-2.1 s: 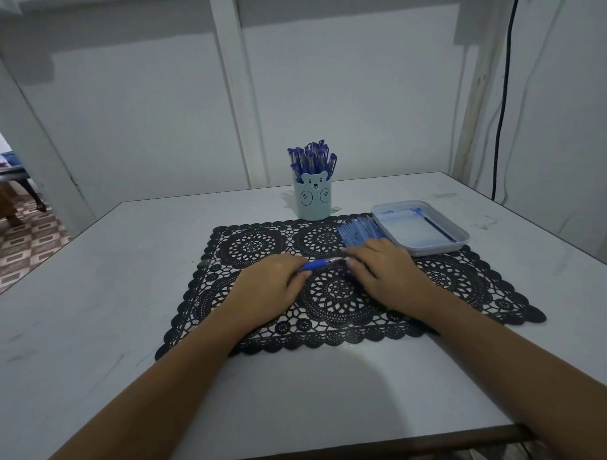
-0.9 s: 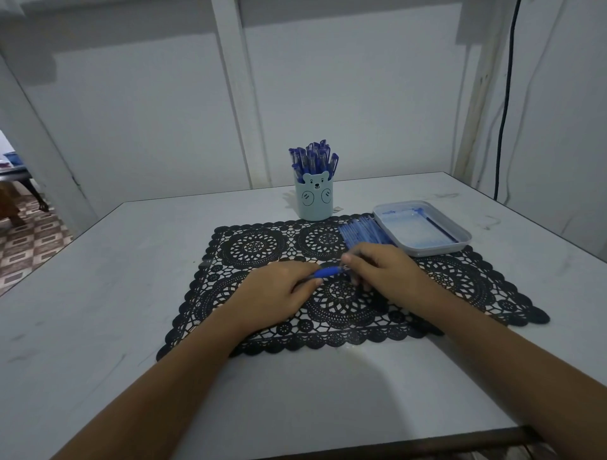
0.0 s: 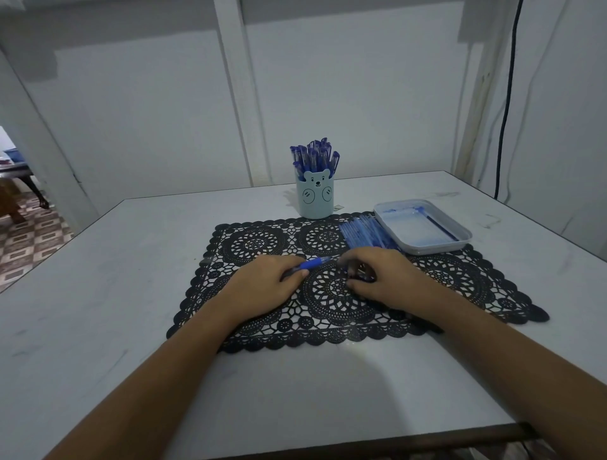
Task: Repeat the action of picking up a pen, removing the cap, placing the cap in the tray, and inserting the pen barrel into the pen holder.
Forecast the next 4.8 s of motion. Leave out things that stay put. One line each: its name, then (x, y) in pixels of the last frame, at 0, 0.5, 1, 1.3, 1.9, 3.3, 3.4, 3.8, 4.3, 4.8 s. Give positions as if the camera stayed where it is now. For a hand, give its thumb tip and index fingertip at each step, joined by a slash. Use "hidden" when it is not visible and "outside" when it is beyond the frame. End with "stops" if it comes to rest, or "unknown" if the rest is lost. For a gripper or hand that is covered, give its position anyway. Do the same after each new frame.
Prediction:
thin pen refill: hidden (343, 255) (382, 238) (379, 238) hidden hidden hidden hidden hidden hidden
dark blue ink refill: (440, 226) (440, 226) (440, 226) (440, 226) (429, 218) (341, 254) (339, 259) (337, 256) hidden hidden
left hand: (305, 267)/(307, 270) (310, 268)/(312, 270) (300, 264)/(303, 266) (301, 265)/(301, 271) (303, 266)/(301, 273) (306, 259)/(315, 252) (309, 264)/(317, 254) (313, 262)/(323, 253) stops
right hand: (343, 279)/(333, 263) (355, 246)/(352, 249) (387, 238)/(389, 238) (381, 235)/(382, 233) (439, 218)/(439, 218) (375, 261)/(364, 253) (378, 263)/(364, 255) (358, 237)/(354, 229) (352, 250)/(341, 242) (354, 250)/(348, 248)

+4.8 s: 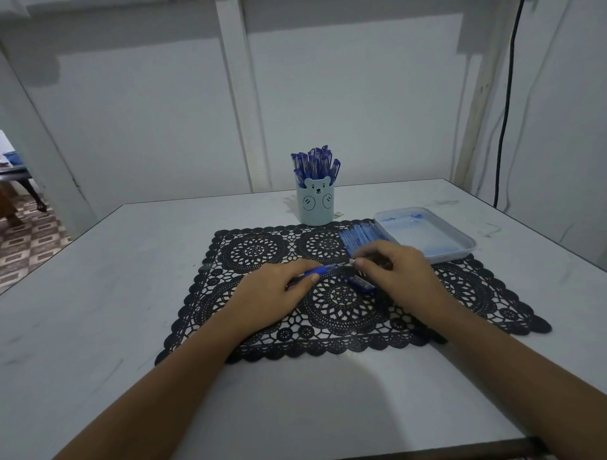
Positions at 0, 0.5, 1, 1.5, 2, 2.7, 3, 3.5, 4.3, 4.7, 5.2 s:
blue pen with rubber grip: (311, 272) (320, 281) (321, 284) (325, 280) (328, 277) (312, 273) (312, 272) (322, 280) (320, 272) (292, 210) (299, 132)
blue pen cap: (362, 285) hidden hidden hidden hidden (357, 270) (359, 263) (345, 273) (342, 265) (298, 195) (294, 106)
left hand: (316, 273)/(325, 264) (328, 281)/(337, 270) (329, 284)/(338, 271) (332, 282)/(338, 270) (331, 278)/(339, 264) (318, 274)/(321, 268) (318, 274)/(323, 266) (327, 277)/(332, 279) (325, 271)/(328, 266) (300, 207)/(299, 198) (299, 118)/(293, 110)
right hand: (355, 259)/(349, 257) (345, 262)/(349, 286) (343, 266)/(355, 289) (345, 261)/(366, 291) (344, 266)/(364, 287) (350, 272)/(347, 268) (354, 261)/(349, 261) (341, 276)/(334, 271) (335, 267)/(338, 252) (354, 267)/(355, 244) (354, 266)/(350, 245)

